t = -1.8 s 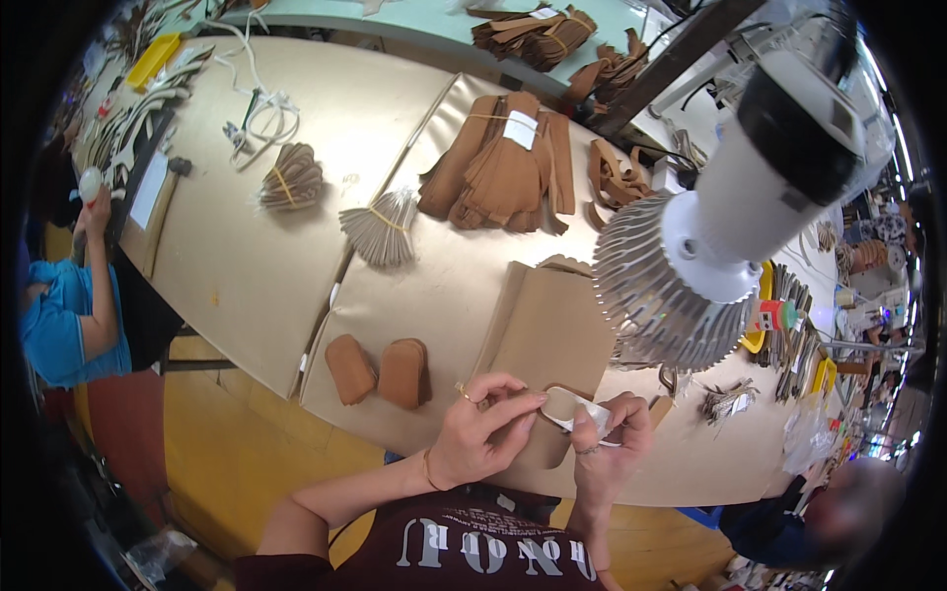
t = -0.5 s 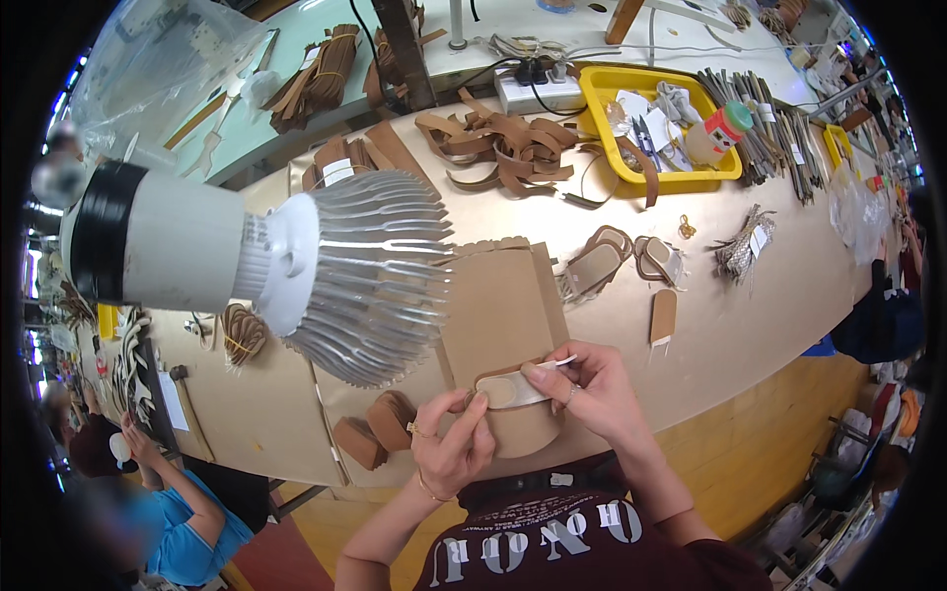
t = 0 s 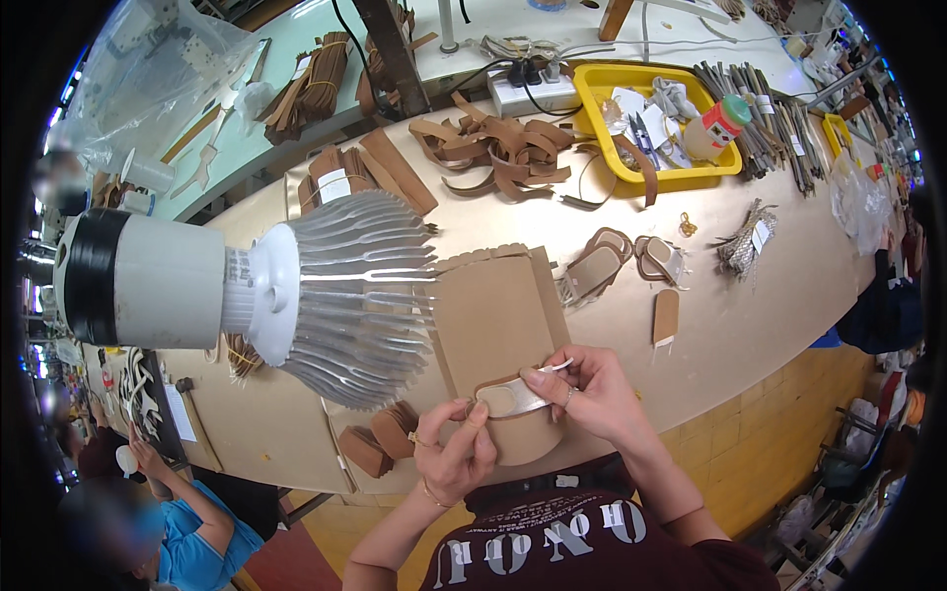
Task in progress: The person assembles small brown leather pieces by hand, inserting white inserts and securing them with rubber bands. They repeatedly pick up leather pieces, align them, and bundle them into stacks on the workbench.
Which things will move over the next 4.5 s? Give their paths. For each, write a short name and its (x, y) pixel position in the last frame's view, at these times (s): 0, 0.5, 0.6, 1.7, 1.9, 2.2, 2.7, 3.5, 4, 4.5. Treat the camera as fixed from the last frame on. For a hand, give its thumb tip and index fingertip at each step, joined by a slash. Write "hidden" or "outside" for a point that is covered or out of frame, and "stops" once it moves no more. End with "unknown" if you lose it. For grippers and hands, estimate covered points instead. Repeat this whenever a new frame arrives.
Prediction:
brown leather tab with white insert: (512, 396) (508, 398) (507, 398) (517, 391) (516, 390) (516, 390) (515, 391) (513, 371) (510, 377) (504, 412)
left hand: (478, 426)/(484, 403) (479, 431)/(478, 409) (493, 440)/(491, 418) (556, 444)/(523, 414) (557, 447)/(522, 415) (557, 447)/(523, 416) (558, 447)/(525, 415) (539, 431)/(513, 401) (535, 441)/(510, 409) (500, 428)/(453, 361)
right hand: (529, 375)/(538, 384) (525, 374)/(535, 387) (525, 375)/(536, 386) (535, 375)/(550, 383) (536, 374)/(545, 380) (535, 372)/(539, 379) (536, 371)/(542, 379) (544, 345)/(548, 356) (533, 370)/(541, 363) (545, 405)/(549, 392)

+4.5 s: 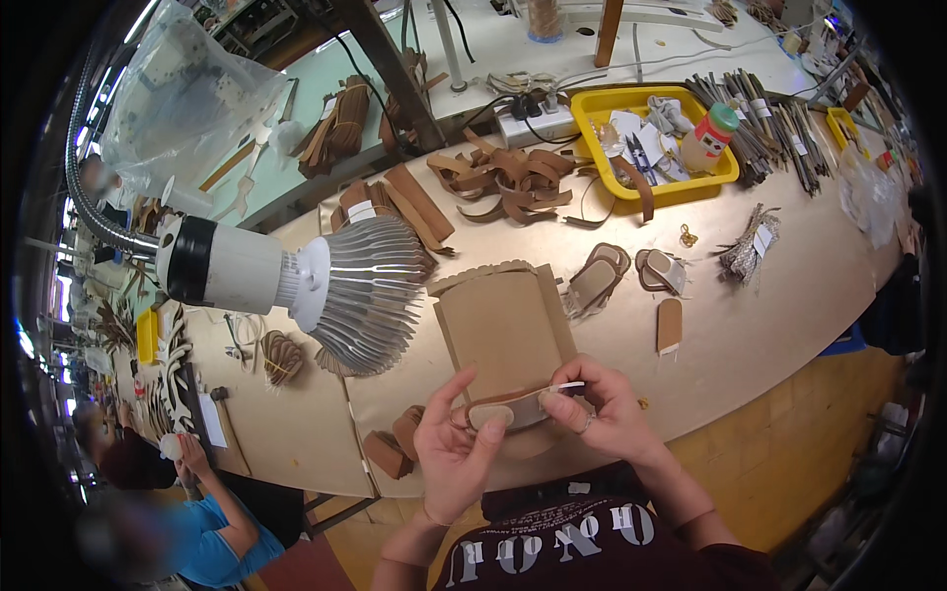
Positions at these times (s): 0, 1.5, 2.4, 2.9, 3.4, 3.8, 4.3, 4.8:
brown leather tab with white insert: (507, 409) (514, 403) (501, 406) (511, 402) (513, 403) (513, 403) (514, 401) (550, 406)
left hand: (503, 422)/(463, 364) (513, 409)/(513, 391) (506, 396)/(485, 362) (562, 461)/(533, 412) (557, 459)/(544, 418) (556, 456)/(543, 418) (556, 450)/(525, 416) (535, 446)/(494, 421)
right hand: (544, 403)/(550, 392) (551, 400)/(550, 390) (538, 405)/(539, 390) (541, 393)/(550, 379) (539, 393)/(557, 378) (536, 390)/(553, 374) (532, 386)/(529, 354) (560, 408)/(562, 393)

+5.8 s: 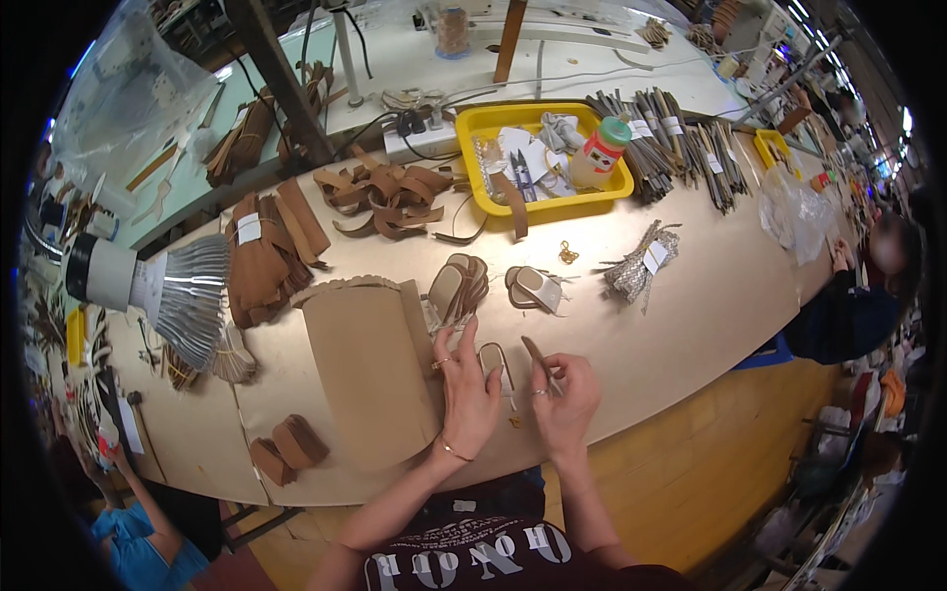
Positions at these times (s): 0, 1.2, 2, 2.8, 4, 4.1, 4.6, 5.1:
brown leather tab with white insert: (496, 368) (469, 438) (477, 426) (472, 411) hidden hidden hidden hidden
brown leather tab with white insert: (537, 358) (496, 424) (511, 417) (486, 419) hidden hidden hidden hidden
small stack of leather tabs: (533, 288) (533, 288) (533, 288) (533, 288) (493, 411) (505, 424) (477, 440) (473, 438)
large stack of leather tabs: (456, 290) (456, 290) (456, 290) (456, 290) (456, 290) (456, 290) (429, 271) (425, 269)
left hand: (496, 372)/(472, 321) (461, 386)/(509, 381) (427, 375)/(511, 378) (475, 377)/(501, 385) (505, 408)/(507, 383) (516, 423)/(521, 399) (491, 440)/(502, 427) (482, 437)/(492, 425)
right hand: (537, 368)/(550, 364) (511, 427)/(511, 413) (527, 422)/(533, 412) (537, 370)/(553, 343) (545, 347)/(563, 316) (528, 310)/(555, 283) (425, 262)/(486, 227) (423, 293)/(458, 235)

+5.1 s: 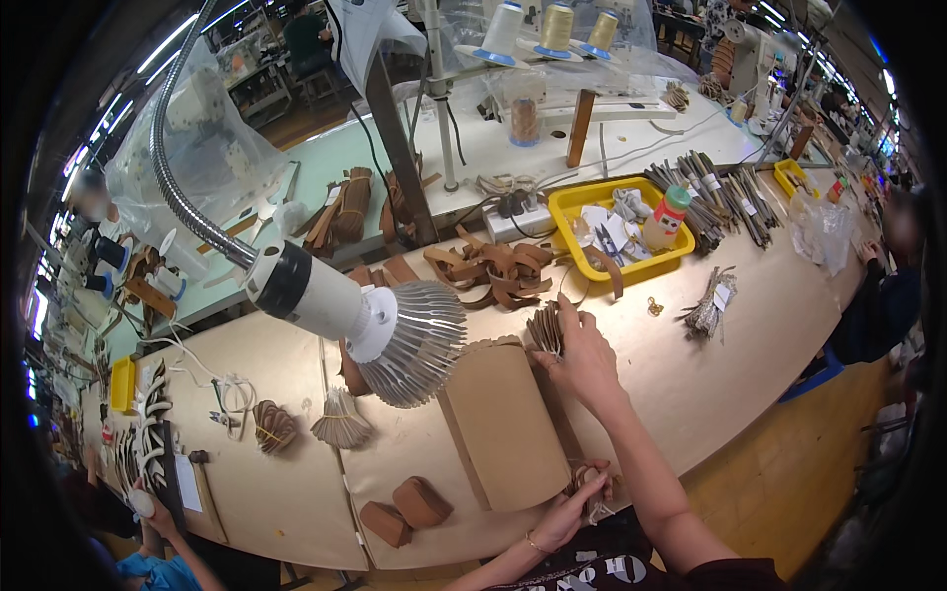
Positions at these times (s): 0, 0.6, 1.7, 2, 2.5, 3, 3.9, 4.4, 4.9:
large stack of leather tabs: (549, 329) (546, 328) (613, 492) (603, 498) (605, 533) (596, 502) (613, 517) (608, 516) (600, 517)
left hand: (599, 477)/(605, 466) (599, 476)/(604, 467) (583, 513)/(613, 466) (595, 512)/(624, 460) (592, 550)/(618, 509) (600, 498)/(612, 468) (615, 521)/(621, 486) (600, 513)/(615, 491) (603, 532)/(613, 493)
right hand: (539, 354)/(565, 301) (539, 345)/(549, 303) (651, 503)/(637, 456) (627, 527)/(628, 470) (602, 568)/(585, 507) (642, 545)/(658, 489) (610, 542)/(614, 486) (624, 528)/(604, 480) (608, 544)/(582, 478)

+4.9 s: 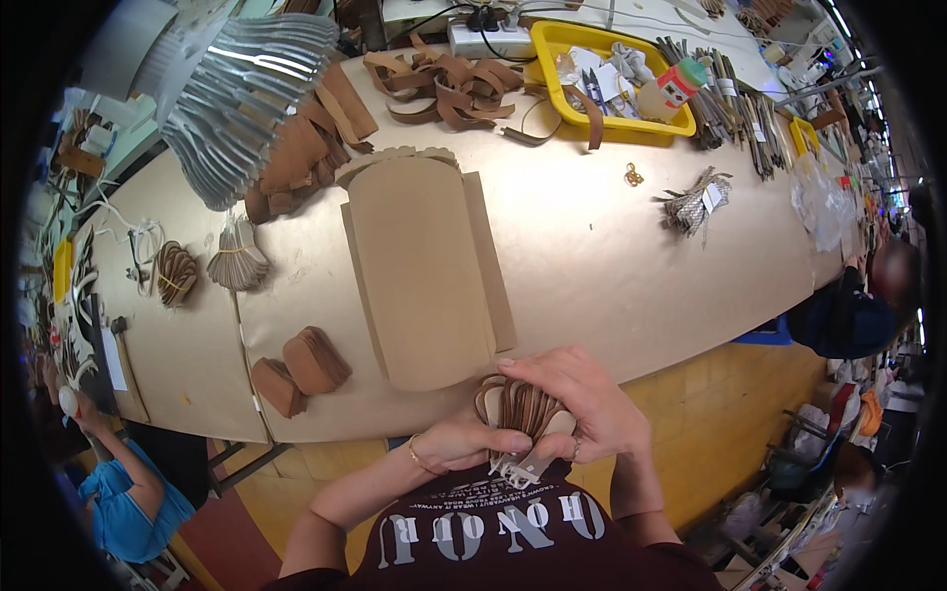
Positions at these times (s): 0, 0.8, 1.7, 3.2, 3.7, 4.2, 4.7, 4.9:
large stack of leather tabs: (524, 417) (534, 398) (540, 381) (521, 376) (518, 402) (502, 384) (484, 393) (504, 393)
left hand: (524, 439)/(543, 388) (529, 416)/(564, 396) (543, 405)/(569, 365) (491, 407)/(517, 361) (501, 431)/(532, 396) (476, 406)/(519, 387) (502, 434)/(524, 382) (521, 427)/(528, 380)
right hand: (529, 461)/(510, 363) (546, 430)/(575, 369) (579, 399)/(609, 363) (528, 419)/(508, 343) (523, 484)/(500, 353) (490, 426)/(465, 348) (485, 449)/(459, 381) (489, 444)/(471, 379)

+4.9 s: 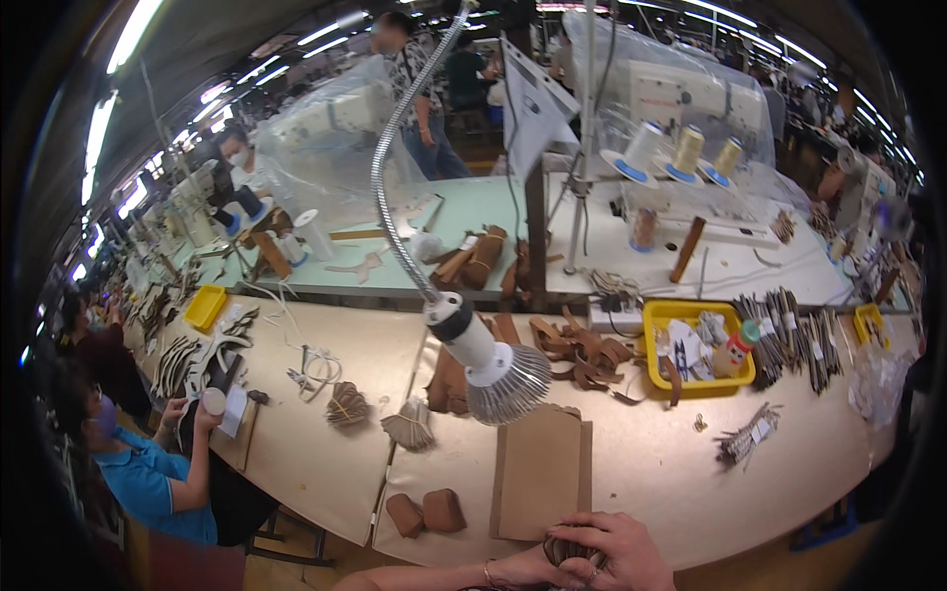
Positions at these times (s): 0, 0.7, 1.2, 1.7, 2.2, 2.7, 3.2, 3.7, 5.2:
large stack of leather tabs: (573, 551) (573, 559) (599, 542) (570, 556) (551, 559) (552, 524) (563, 537) (566, 531) (596, 559)
yellow rubber band: hidden hidden hidden hidden (610, 554) (607, 555) (624, 535) (599, 534) (626, 545)
left hand: (575, 581)/(590, 554) (554, 571)/(576, 545) (565, 546)/(592, 534) outside/(575, 545) outside/(552, 551) (550, 575)/(579, 503) (567, 590)/(598, 523) (569, 584)/(588, 521) outside/(610, 553)
right hand: (557, 567)/(558, 533) outside/(545, 541) (591, 565)/(590, 543) (558, 582)/(566, 546) (542, 587)/(559, 535) (606, 566)/(616, 555) (628, 534)/(632, 527) (604, 539)/(612, 532) outside/(603, 526)

